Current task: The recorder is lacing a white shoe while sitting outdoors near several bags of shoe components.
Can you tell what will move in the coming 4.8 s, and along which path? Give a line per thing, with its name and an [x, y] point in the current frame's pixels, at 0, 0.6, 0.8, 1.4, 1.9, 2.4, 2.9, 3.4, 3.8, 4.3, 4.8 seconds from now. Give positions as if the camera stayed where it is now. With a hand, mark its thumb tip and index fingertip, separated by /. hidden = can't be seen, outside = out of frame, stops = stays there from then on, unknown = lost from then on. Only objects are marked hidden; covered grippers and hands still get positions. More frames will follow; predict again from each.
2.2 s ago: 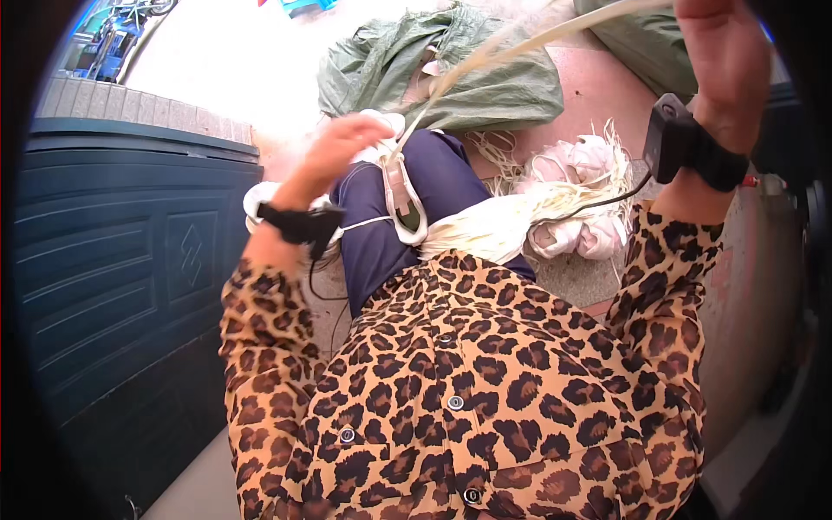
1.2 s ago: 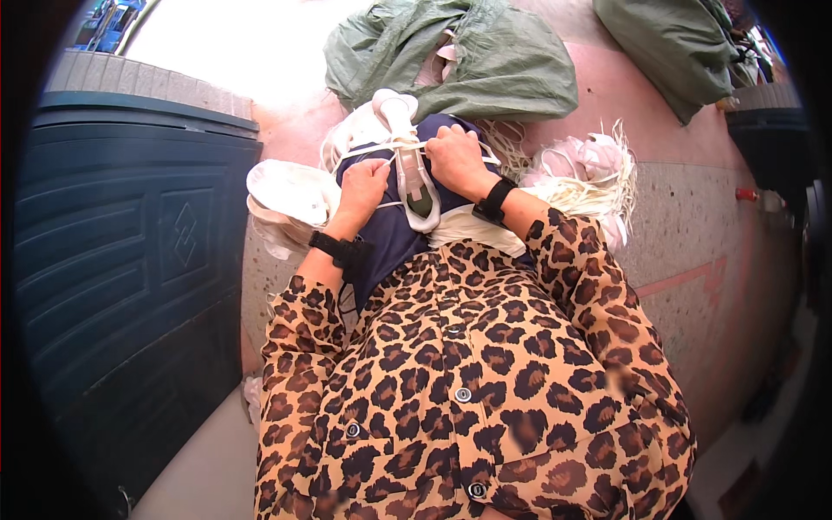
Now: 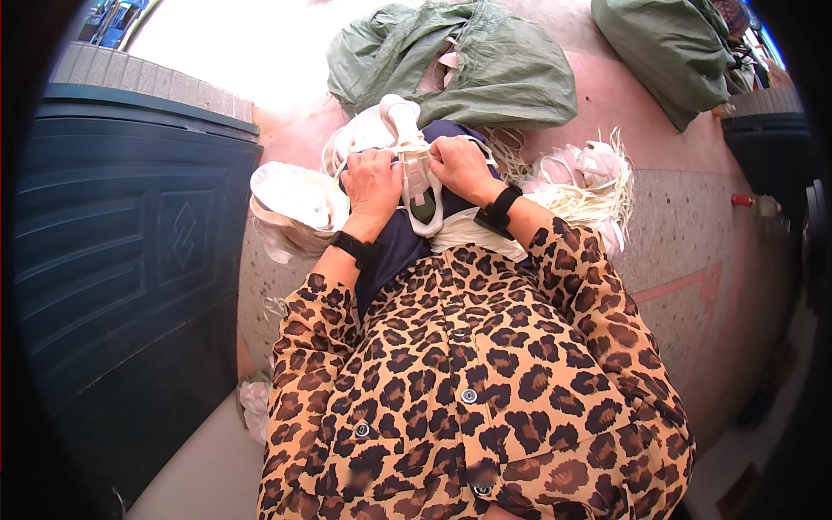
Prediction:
cream flat shoelace: [411, 149] [420, 137] [434, 124] [558, 113] [481, 123] [428, 146] [418, 145] [485, 118] [529, 122] [529, 124] [422, 155]
left hand: [399, 165]/[392, 158] [412, 141]/[408, 130] [420, 128]/[413, 109] [432, 128]/[429, 108] [380, 155]/[384, 145] [386, 163]/[384, 165] [382, 159]/[382, 158] [369, 152]/[369, 150] [390, 154]/[388, 151] [422, 151]/[420, 159] [288, 83]/[302, 106]
right hand: [434, 160]/[437, 157] [425, 165]/[425, 162] [422, 166]/[423, 163] [750, 94]/[754, 87] [634, 40]/[611, 32] [413, 174]/[408, 175] [414, 178]/[416, 177] [640, 45]/[631, 47] [750, 109]/[747, 115] [750, 126]/[744, 137] [510, 112]/[495, 105]

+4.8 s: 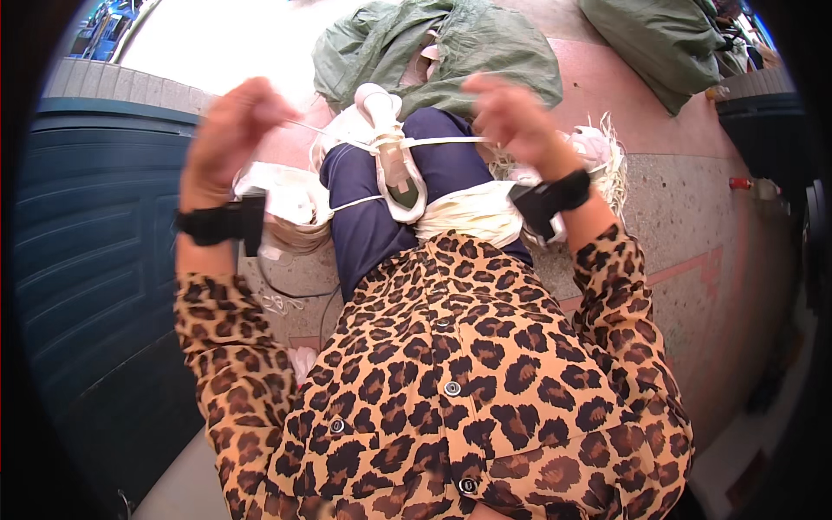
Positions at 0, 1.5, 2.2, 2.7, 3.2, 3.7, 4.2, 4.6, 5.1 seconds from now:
cream flat shoelace: [397, 142] [421, 141] [421, 141] [401, 150] [401, 151] [388, 157] [384, 156] [382, 154] [387, 141]
left hand: [258, 82]/[273, 102] [387, 157]/[383, 160] [394, 152]/[387, 143] [397, 162]/[385, 144] [388, 172]/[379, 179] [393, 179]/[387, 188] [396, 179]/[391, 181] [380, 172]/[378, 156] [379, 158]/[374, 135]
right hand: [484, 91]/[469, 86] [405, 188]/[411, 199] [408, 173]/[417, 180] [415, 142]/[419, 153] [425, 145]/[420, 142] [403, 158]/[405, 164] [396, 154]/[395, 154] [391, 157]/[383, 151] [389, 154]/[389, 145]

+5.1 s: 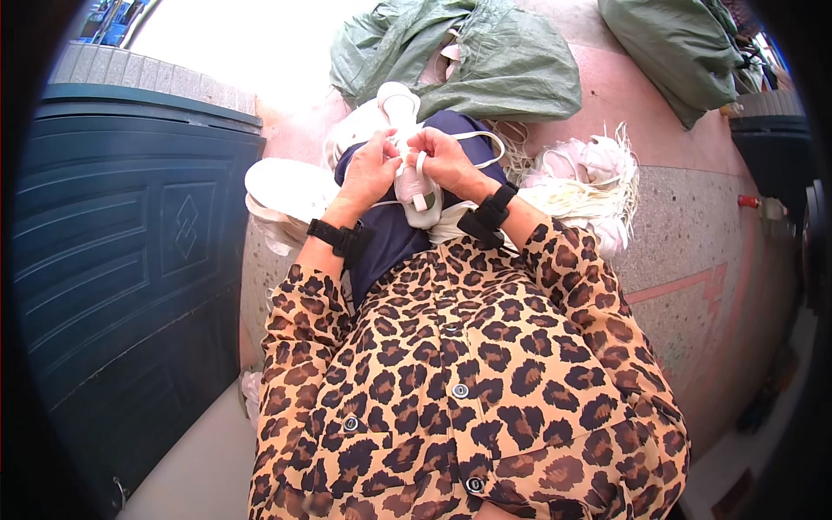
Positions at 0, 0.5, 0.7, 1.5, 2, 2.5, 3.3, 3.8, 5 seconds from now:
left hand: [398, 159]/[394, 135] [249, 171]/[253, 166] [154, 223]/[157, 215] [390, 180]/[392, 178] [385, 167]/[384, 170] [386, 166]/[385, 166] [403, 169]/[397, 167] [391, 169]/[389, 165] [389, 166]/[387, 167]
right hand: [408, 156]/[408, 147] [536, 122]/[529, 114] [609, 165]/[604, 163] [443, 172]/[444, 174] [440, 162]/[440, 161] [437, 159]/[440, 159] [444, 161]/[441, 154] [441, 159]/[436, 157] [407, 170]/[410, 169]

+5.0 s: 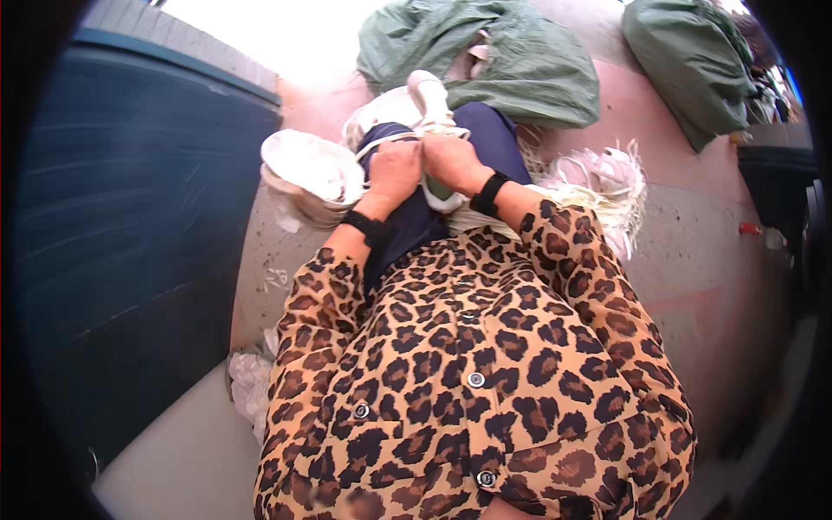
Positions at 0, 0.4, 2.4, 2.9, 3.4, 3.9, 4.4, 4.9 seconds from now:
cream flat shoelace: [429, 131] [430, 145] [446, 143] [439, 142] [436, 140] [437, 138] [436, 136] [443, 135]
left hand: [411, 151]/[409, 153] [405, 147]/[400, 147] [298, 89]/[312, 91] [405, 168]/[405, 170] [410, 159]/[405, 162] [421, 160]/[411, 162] [421, 166]/[420, 164] [442, 163]/[443, 160]
right hand: [429, 158]/[430, 157] [443, 162]/[447, 175] [529, 105]/[529, 110] [471, 159]/[470, 157] [456, 157]/[459, 153] [457, 161]/[458, 155] [456, 156]/[466, 158] [463, 156]/[468, 155]

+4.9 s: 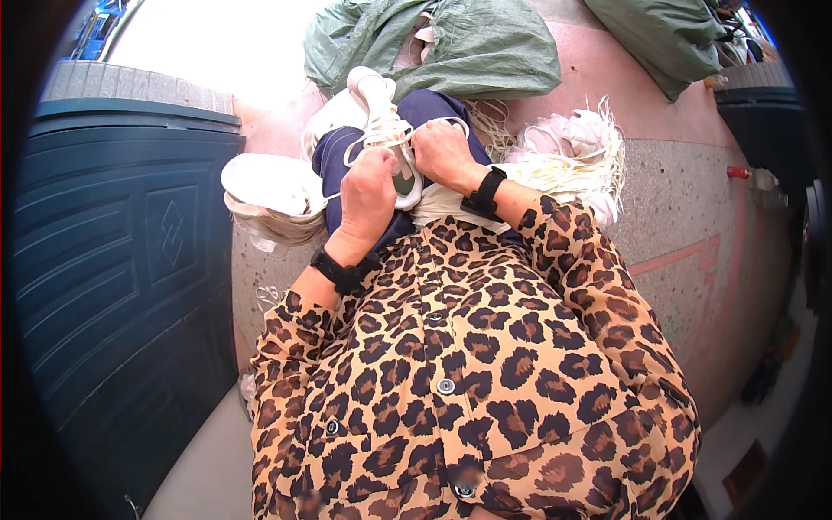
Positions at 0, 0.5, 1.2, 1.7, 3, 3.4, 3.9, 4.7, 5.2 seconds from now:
white shoe upper: [387, 135] [384, 137] [386, 135] [389, 141] [389, 177] [389, 177] [389, 177] [389, 177] hidden
cream flat shoelace: [386, 131] [382, 134] [383, 130] [391, 130] [320, 168] [320, 168] hidden hidden hidden
stack of unlaced white shoe uppers: [270, 185] [270, 185] [270, 185] [270, 185] [205, 229] [276, 151] [309, 145] [368, 110] [365, 134]
cream flat shoelace: hidden hidden hidden hidden hidden hidden hidden [450, 161] [490, 147]
left hand: [390, 160]/[391, 157] [398, 166]/[409, 167] [403, 157]/[411, 156] [374, 121]/[371, 125] [187, 202]/[180, 185] [261, 160]/[265, 150] [281, 153]/[280, 142] [358, 170]/[354, 149] [337, 181]/[339, 161]
right hand: [417, 146]/[423, 144] [413, 165]/[418, 155] [409, 156]/[412, 139] [415, 165]/[410, 148] [397, 87]/[385, 74] [318, 170]/[347, 171] [379, 123]/[383, 135] [439, 90]/[437, 102] [414, 127]/[410, 146]

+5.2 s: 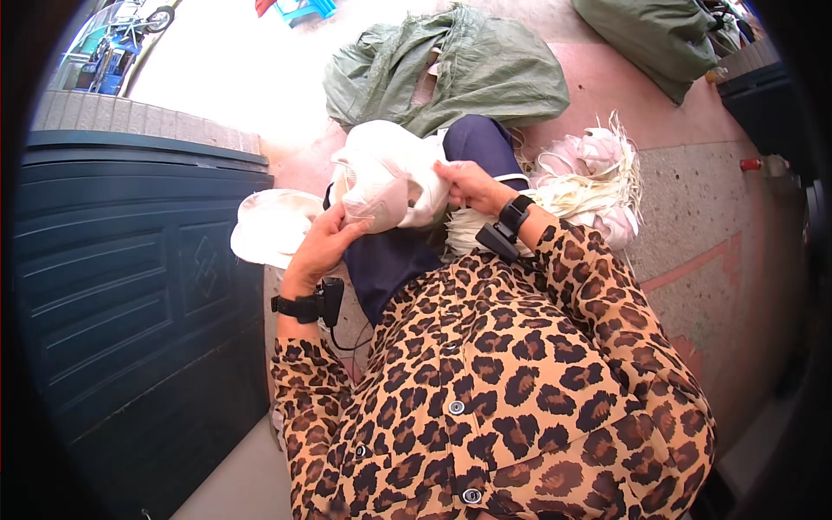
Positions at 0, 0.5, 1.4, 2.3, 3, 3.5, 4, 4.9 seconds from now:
stack of unlaced white shoe uppers: [390, 175] [409, 174] [403, 174] [404, 172] [403, 170] [406, 178] [410, 183] [413, 183]
cream flat shoelace: [508, 177] [506, 176] [498, 177] [499, 175] [496, 176] [497, 176] [413, 160] [403, 155]
left hand: [367, 219]/[367, 200] [416, 229]/[418, 193] [411, 233]/[417, 216] [420, 215]/[417, 210] [427, 197]/[425, 192] [400, 199]/[387, 206] [401, 166]/[388, 161] [401, 162]/[392, 154]
right hand: [435, 164]/[433, 181] [445, 175]/[438, 185] [433, 189]/[441, 183] [438, 195]/[432, 175] [438, 187]/[432, 170] [435, 180]/[432, 173] [420, 158]/[422, 156] [413, 156]/[402, 146]

